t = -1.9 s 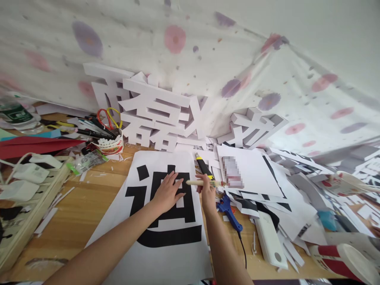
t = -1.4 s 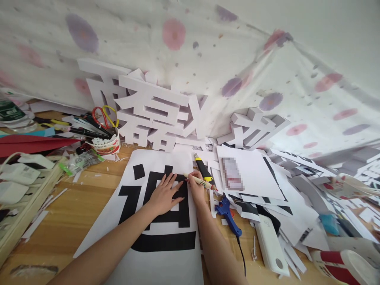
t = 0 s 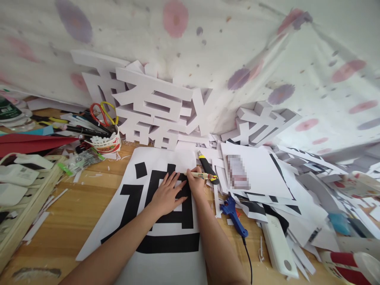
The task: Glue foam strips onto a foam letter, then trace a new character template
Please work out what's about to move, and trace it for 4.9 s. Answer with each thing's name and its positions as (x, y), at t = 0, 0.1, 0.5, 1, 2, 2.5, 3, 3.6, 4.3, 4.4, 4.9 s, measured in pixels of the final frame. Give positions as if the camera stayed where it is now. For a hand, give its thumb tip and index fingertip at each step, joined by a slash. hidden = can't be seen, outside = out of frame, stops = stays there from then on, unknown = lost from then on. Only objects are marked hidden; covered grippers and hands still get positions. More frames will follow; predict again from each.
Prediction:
right hand: (189, 170)/(192, 174) (189, 170)/(191, 174) (189, 170)/(192, 174) (191, 170)/(193, 174) (195, 172)/(197, 175) (196, 173)/(198, 175) (197, 173)/(199, 176) stops

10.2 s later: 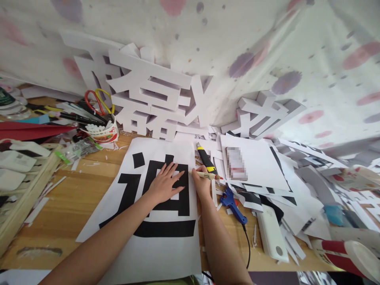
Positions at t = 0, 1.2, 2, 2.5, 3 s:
cream multicolor pen with red top: (208, 175) (235, 232) (154, 233) (150, 222) (178, 214)
blue hot glue gun: (230, 202) (229, 204) (141, 188) (110, 174) (86, 164)
left hand: (184, 187)/(184, 171) (182, 187)/(183, 168) (156, 203)/(172, 201) unknown
right hand: (194, 169)/(198, 174) (241, 224)/(234, 208) (151, 209)/(162, 197) (141, 211)/(148, 193) (171, 200)/(176, 188)

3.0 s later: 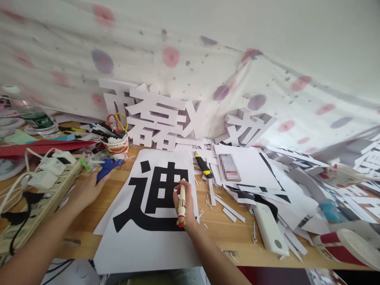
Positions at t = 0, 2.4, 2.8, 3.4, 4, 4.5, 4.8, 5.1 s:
cream multicolor pen with red top: (182, 205) (203, 175) stops
right hand: (175, 193)/(179, 184) (192, 172)/(195, 175) stops

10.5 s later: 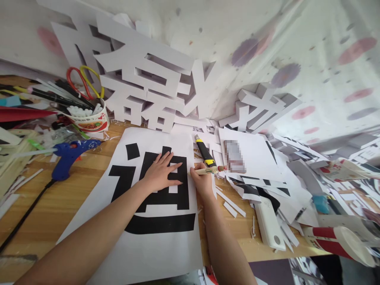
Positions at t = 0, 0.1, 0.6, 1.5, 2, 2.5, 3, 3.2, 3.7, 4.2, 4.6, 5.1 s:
cream multicolor pen with red top: (209, 170) (209, 169) (208, 169) (208, 169) (209, 169) (212, 178) (207, 178) (210, 177) stops

